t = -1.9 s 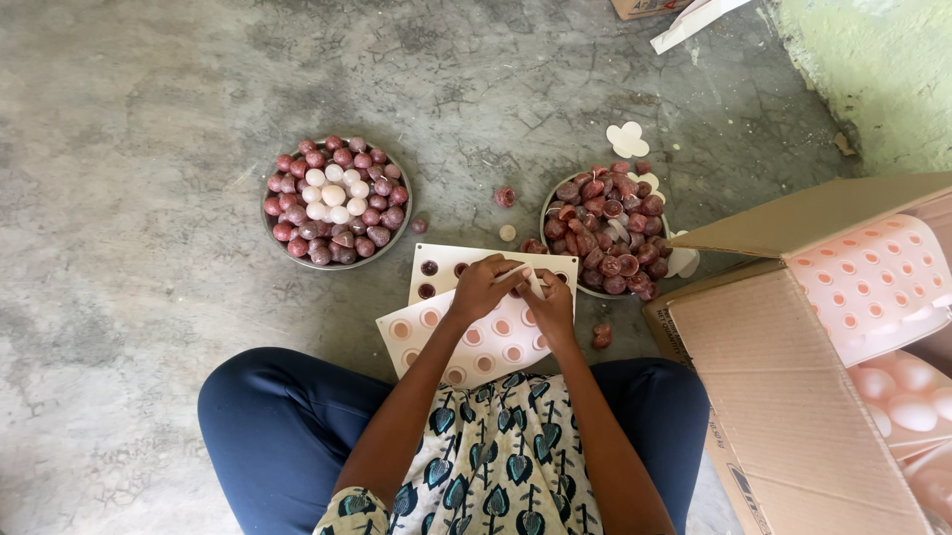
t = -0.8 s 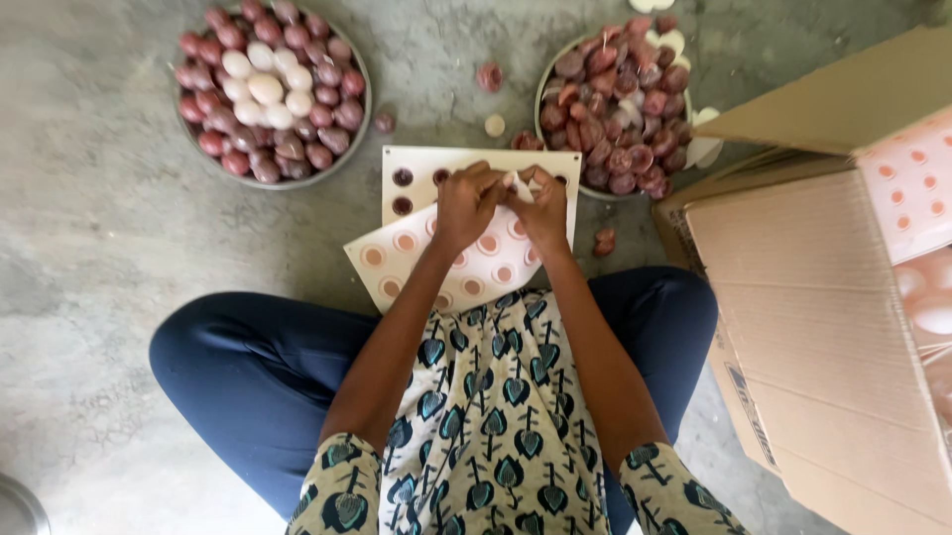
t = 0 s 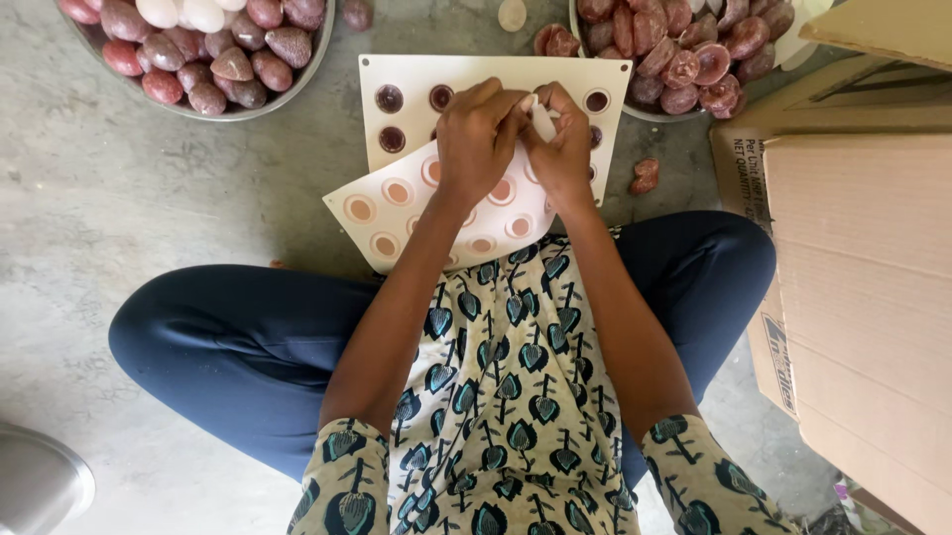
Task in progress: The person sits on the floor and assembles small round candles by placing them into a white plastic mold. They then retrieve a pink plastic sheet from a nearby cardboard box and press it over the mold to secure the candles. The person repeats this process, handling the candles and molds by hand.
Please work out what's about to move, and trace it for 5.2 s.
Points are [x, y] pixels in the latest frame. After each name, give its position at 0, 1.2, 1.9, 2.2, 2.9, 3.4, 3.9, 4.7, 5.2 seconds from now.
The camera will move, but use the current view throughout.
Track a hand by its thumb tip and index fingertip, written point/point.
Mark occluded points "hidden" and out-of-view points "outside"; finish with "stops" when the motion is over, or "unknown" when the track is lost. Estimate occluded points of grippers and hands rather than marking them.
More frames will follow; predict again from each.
flexible white mold sheet with pink cavities: [443, 208] [485, 134] [473, 151] [497, 121] [528, 119] [519, 190] [481, 185] [495, 203] [507, 202]
round mauve candle: [272, 71] [294, 31] [296, 0] [445, 98] [450, 54] [468, 154] [438, 164] [456, 178] [467, 173]
dark red half-round candle shell: hidden [556, 75] [553, 90] [584, 82] [608, 88] [592, 132] [544, 108] [557, 124] [580, 134]
left hand: [516, 107]/[521, 98] [422, 118]/[416, 88] [391, 145]/[372, 116] [389, 115]/[378, 101] [405, 52]/[413, 33] [433, 129]/[445, 112] [411, 112]/[413, 95] [422, 136]/[423, 113] [422, 134]/[429, 112]
right hand: [511, 116]/[520, 111] [311, 51]/[315, 25] [322, 53]/[322, 9] [455, 110]/[449, 87] [412, 96]/[434, 58] [438, 165]/[473, 100] [437, 149]/[450, 117] [440, 155]/[464, 132] [440, 173]/[461, 115]

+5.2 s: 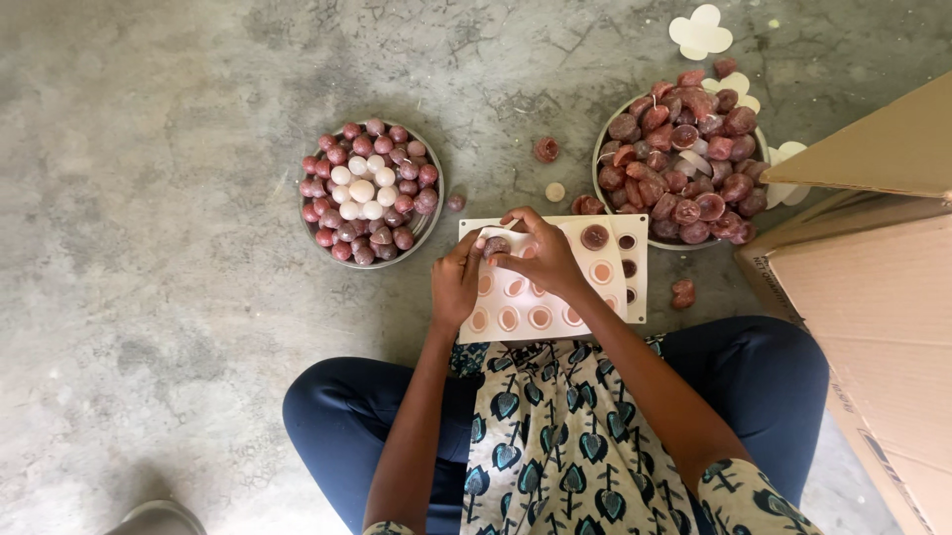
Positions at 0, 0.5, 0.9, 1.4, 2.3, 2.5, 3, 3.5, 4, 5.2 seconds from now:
flexible white mold sheet with pink cavities: [541, 282] [550, 280] [557, 285] [564, 291] [567, 289] [566, 294] [559, 296] [555, 304] [545, 299] [542, 292]
round mauve candle: [497, 247] [503, 249] [507, 250] hidden hidden hidden [517, 265] [510, 261] [504, 257] [496, 244]
dark red half-round candle shell: [593, 236] [611, 238] [634, 251] [661, 282] stops
left hand: [481, 240]/[487, 229] [494, 246]/[505, 223] [493, 252]/[503, 229] [491, 259]/[499, 232] [518, 279]/[510, 228] [528, 278]/[512, 243] [527, 267]/[517, 244] [525, 266]/[519, 248] [513, 259]/[508, 232] [500, 246]/[506, 229]
right hand: [490, 260]/[505, 228] [499, 265]/[516, 234] [500, 264]/[509, 243] [500, 257]/[513, 240] [535, 277]/[532, 246] [535, 271]/[530, 254] [531, 259]/[538, 258] [530, 266]/[534, 262] [516, 262]/[523, 237] [516, 249]/[520, 232]

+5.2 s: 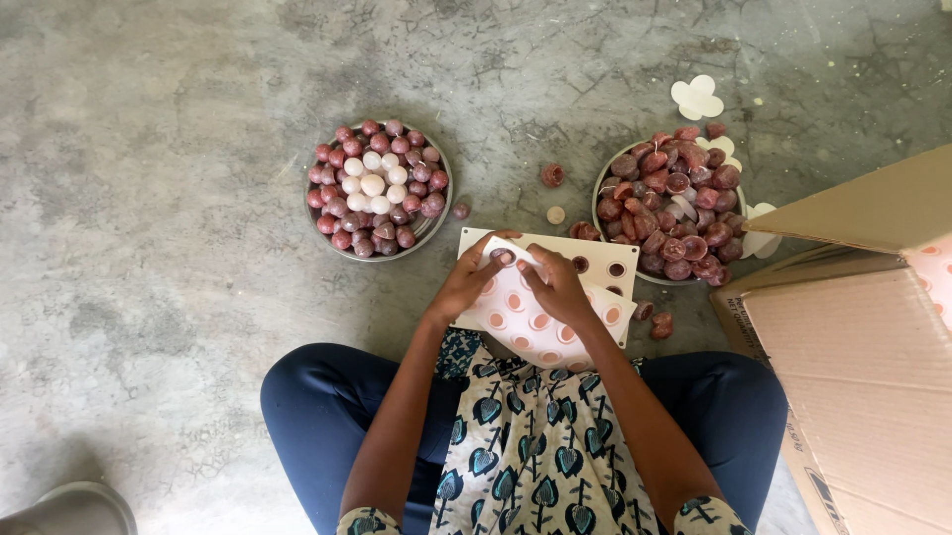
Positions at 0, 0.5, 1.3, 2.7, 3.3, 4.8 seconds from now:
flexible white mold sheet with pink cavities: [541, 308] [547, 309] [542, 312] [550, 315] [557, 314] [521, 286]
dark red half-round candle shell: [643, 311] [643, 311] [643, 311] [643, 311] [643, 311] [667, 267]
left hand: [510, 257]/[517, 243] [514, 254]/[512, 238] [511, 252]/[529, 240] [507, 251]/[520, 257] [504, 256]/[512, 243] [464, 255]/[448, 254]
right hand: [520, 265]/[524, 250] [516, 265]/[522, 256] [511, 270]/[528, 267] [509, 267]/[521, 262] [505, 261]/[528, 266] [651, 282]/[660, 260]

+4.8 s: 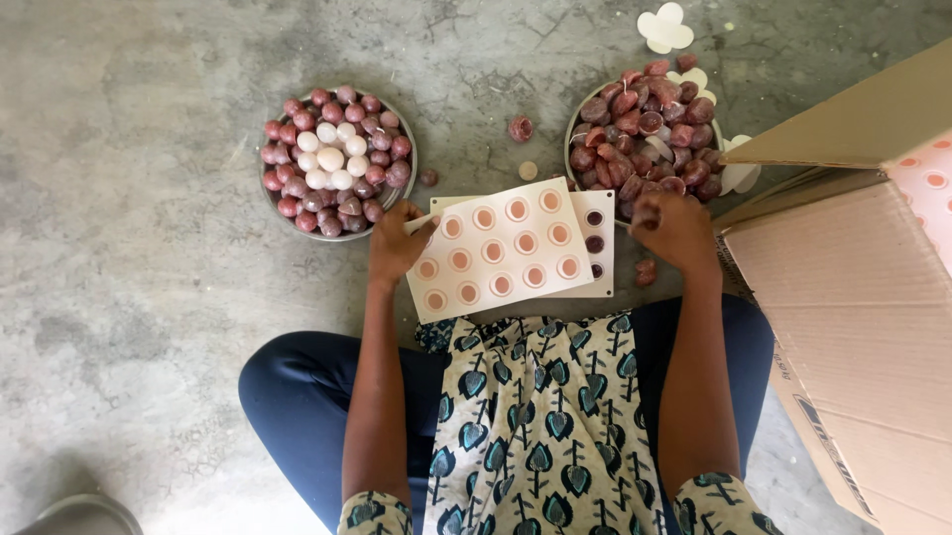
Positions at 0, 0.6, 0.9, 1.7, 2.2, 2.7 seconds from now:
flexible white mold sheet with pink cavities: [498, 250] [508, 260] [512, 261] [521, 265] [518, 263] [523, 270]
dark red half-round candle shell: [646, 218] [478, 236] [478, 236] [487, 245] [486, 243] [487, 234]
left hand: [437, 222]/[420, 222] [454, 228]/[459, 214] [460, 227]/[467, 213] [474, 240]/[486, 218] [473, 234]/[464, 236] [468, 237]/[466, 238]
right hand: [630, 235]/[637, 212] [465, 254]/[470, 222] [466, 256]/[477, 226] [487, 252]/[500, 231] [491, 248]/[500, 227] [492, 237]/[514, 233]

